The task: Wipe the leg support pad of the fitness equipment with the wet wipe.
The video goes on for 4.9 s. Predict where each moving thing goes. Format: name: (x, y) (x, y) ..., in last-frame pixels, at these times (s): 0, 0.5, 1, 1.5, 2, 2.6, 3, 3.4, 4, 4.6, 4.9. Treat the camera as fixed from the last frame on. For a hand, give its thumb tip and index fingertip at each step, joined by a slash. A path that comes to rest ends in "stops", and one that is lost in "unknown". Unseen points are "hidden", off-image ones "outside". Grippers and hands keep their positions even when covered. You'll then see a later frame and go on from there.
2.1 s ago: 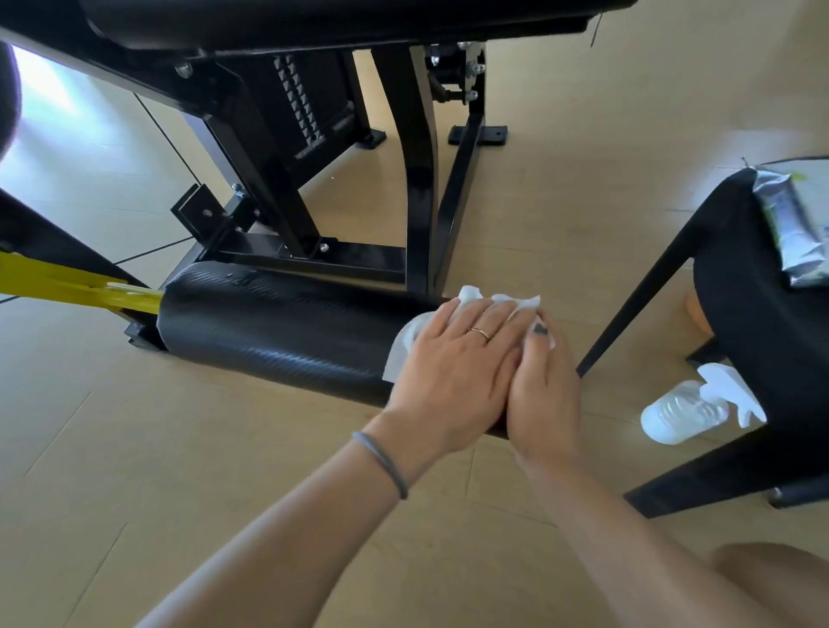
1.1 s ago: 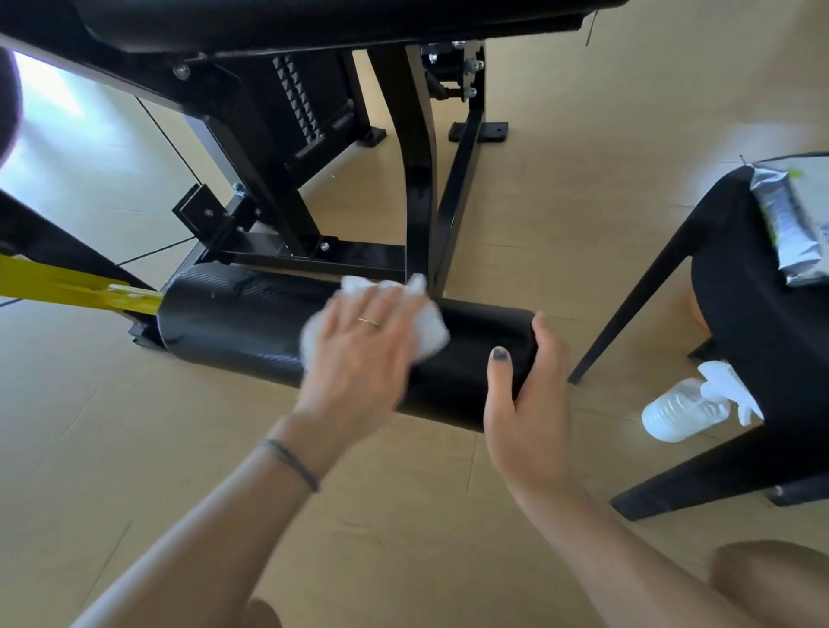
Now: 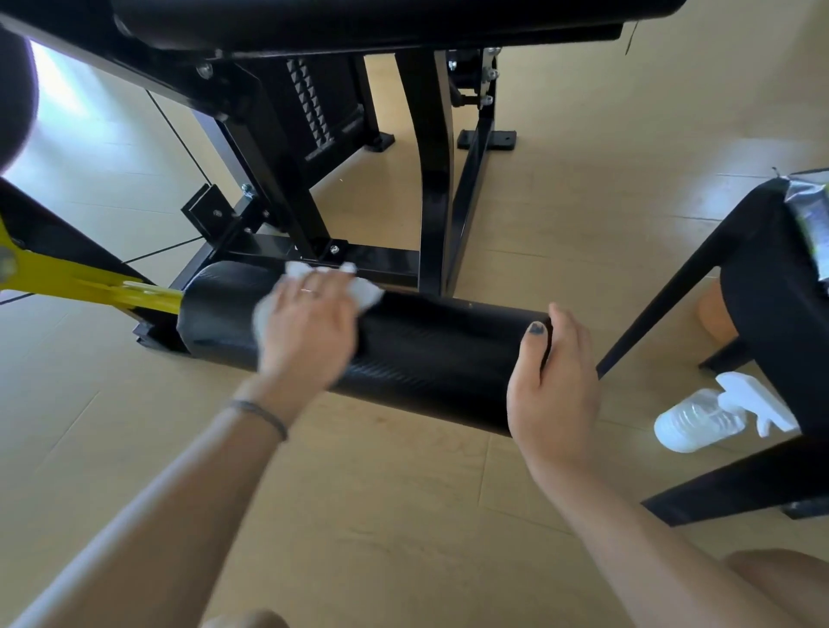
white wet wipe: (311, 302) (351, 308) (382, 312) (263, 282) (240, 287) (265, 288) (358, 304) (473, 328) (463, 326) (468, 330) (342, 285)
left hand: (332, 296)/(339, 269) (384, 297)/(387, 275) (418, 305)/(424, 276) (276, 281)/(286, 265) (255, 293)/(269, 264) (278, 284)/(283, 262) (385, 313)/(398, 286) (515, 354)/(531, 316) (495, 357)/(516, 318) (521, 351)/(531, 317) (359, 281)/(371, 281)
right hand: (544, 328)/(554, 305) (552, 307)/(561, 299) (554, 310)/(546, 325) (530, 349)/(553, 314) (537, 311)/(553, 296) (532, 341)/(555, 305) (558, 309)/(572, 293) (576, 321)/(555, 316) (555, 315)/(554, 304) (559, 328)/(534, 333) (548, 321)/(562, 299)

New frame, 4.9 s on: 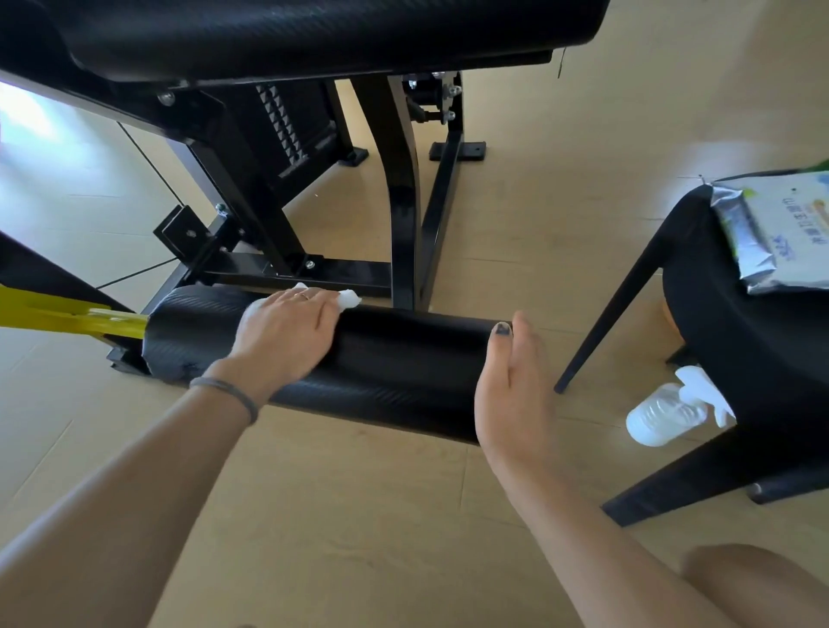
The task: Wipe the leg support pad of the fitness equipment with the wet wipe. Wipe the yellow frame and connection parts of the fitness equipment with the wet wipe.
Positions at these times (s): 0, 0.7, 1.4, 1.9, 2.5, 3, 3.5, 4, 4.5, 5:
white wet wipe: (308, 302) (607, 174) hidden hidden hidden hidden hidden hidden hidden hidden
left hand: (324, 297)/(338, 296) (663, 77)/(613, 175) unknown
right hand: (503, 327)/(519, 306) (682, 91)/(593, 158) unknown

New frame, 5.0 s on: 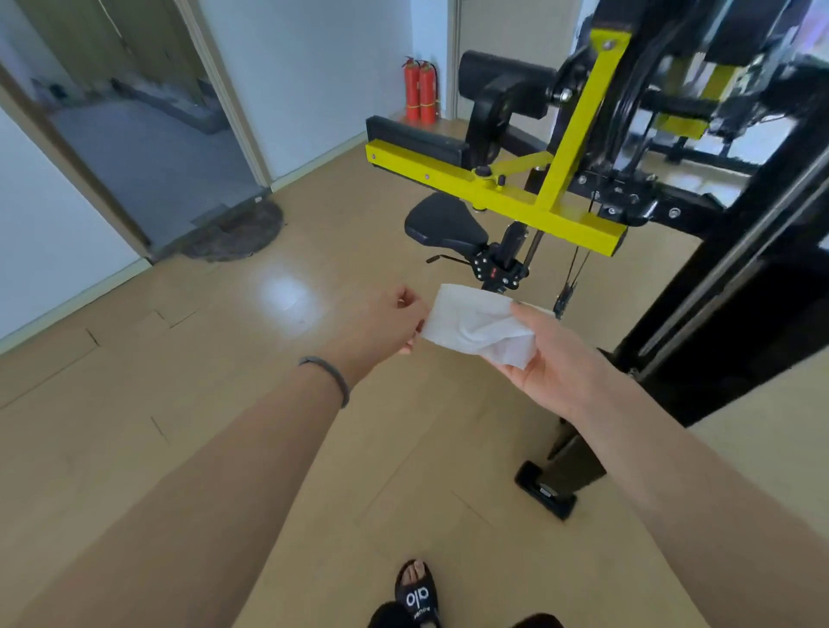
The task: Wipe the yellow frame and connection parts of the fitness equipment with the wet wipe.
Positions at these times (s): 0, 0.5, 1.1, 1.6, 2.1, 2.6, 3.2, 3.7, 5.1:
white wet wipe: (479, 325) (471, 165) (434, 123) (435, 125) (437, 127) (420, 127) (427, 132) (457, 151) (407, 134)
left hand: (420, 303)/(422, 311) (409, 181)/(408, 183) (401, 117)/(399, 124) (396, 107)/(398, 114) (395, 106)/(395, 115) (414, 104)/(420, 101) (424, 141)/(429, 136) (461, 156)/(473, 152) (408, 145)/(409, 136)
right hand: (504, 306)/(491, 305) (482, 162)/(484, 165) (417, 142)/(435, 139) (418, 126)/(433, 145) (438, 131)/(449, 146) (453, 99)/(456, 106) (481, 138)/(462, 147) (489, 145)/(467, 145) (461, 115)/(452, 134)

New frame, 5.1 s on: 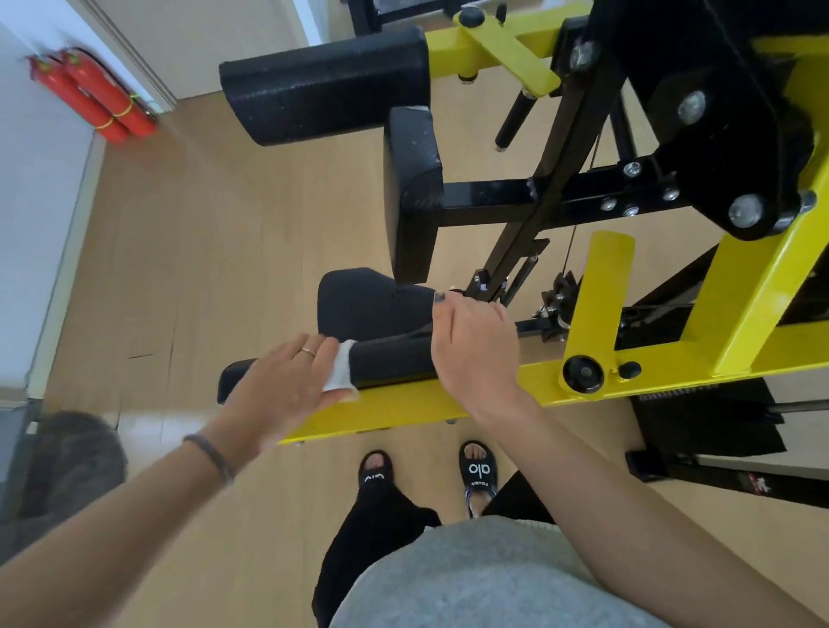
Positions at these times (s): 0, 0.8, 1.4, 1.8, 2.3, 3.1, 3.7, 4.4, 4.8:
white wet wipe: (335, 368) (281, 373) (272, 376) (245, 380) (280, 380) (290, 364) (287, 356) (340, 343) (332, 347)
left hand: (356, 385)/(326, 351) (302, 393)/(286, 359) (290, 390)/(287, 353) (261, 401)/(265, 360) (292, 391)/(302, 353) (301, 379)/(298, 391) (314, 358)/(320, 376) (368, 352)/(367, 369) unknown
right hand: (447, 291)/(436, 321) (353, 325)/(370, 341) (359, 325)/(374, 343) (358, 325)/(374, 344) (361, 325)/(374, 342) (363, 327)/(375, 335) (364, 325)/(378, 329) (488, 322)/(509, 307) (482, 319)/(503, 309)

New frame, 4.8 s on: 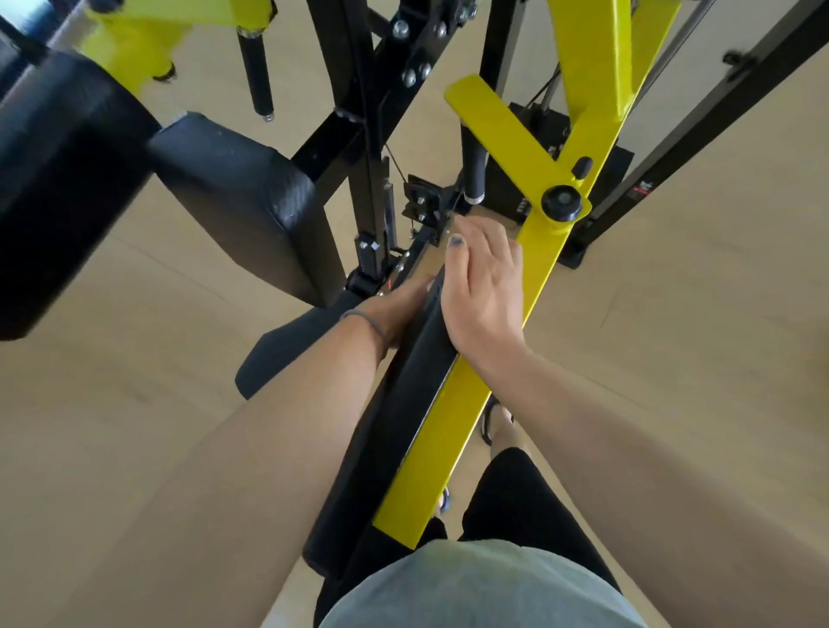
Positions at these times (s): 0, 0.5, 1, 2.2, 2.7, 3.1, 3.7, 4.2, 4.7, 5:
white wet wipe: (370, 405) (367, 419) (363, 433) (378, 448) (443, 326) (477, 263) (454, 253) (470, 165) (470, 160) (476, 171)
right hand: (461, 239)/(455, 220) (463, 241)/(460, 222) (463, 240)/(459, 224) (493, 243)/(486, 218) (504, 240)/(483, 222) (520, 216)/(492, 207) (523, 137)/(515, 122) (532, 77)/(524, 67) (512, 86)/(500, 85) (508, 86)/(497, 83)

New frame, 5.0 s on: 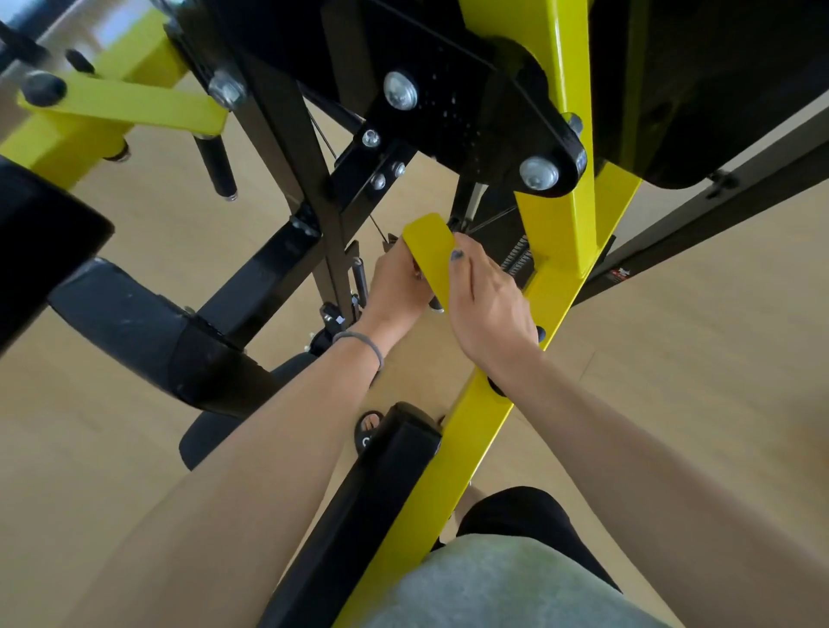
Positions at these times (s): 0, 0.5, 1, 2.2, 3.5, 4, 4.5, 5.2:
white wet wipe: (434, 300) (410, 317) (388, 332) (124, 264) (161, 329) (99, 302) (74, 266) (80, 267)
left hand: (434, 266)/(441, 260) (440, 282)/(455, 287) (387, 325)/(387, 311) (89, 275)/(116, 237) (137, 334)/(155, 279) (75, 302)/(108, 262) (47, 268)/(110, 295) (69, 278)/(125, 298)
right hand: (462, 249)/(456, 230) (453, 255)/(460, 230) (448, 258)/(460, 228) (184, 338)/(193, 305) (191, 338)/(184, 313) (197, 338)/(207, 305) (198, 339)/(214, 304) (199, 336)/(217, 306)

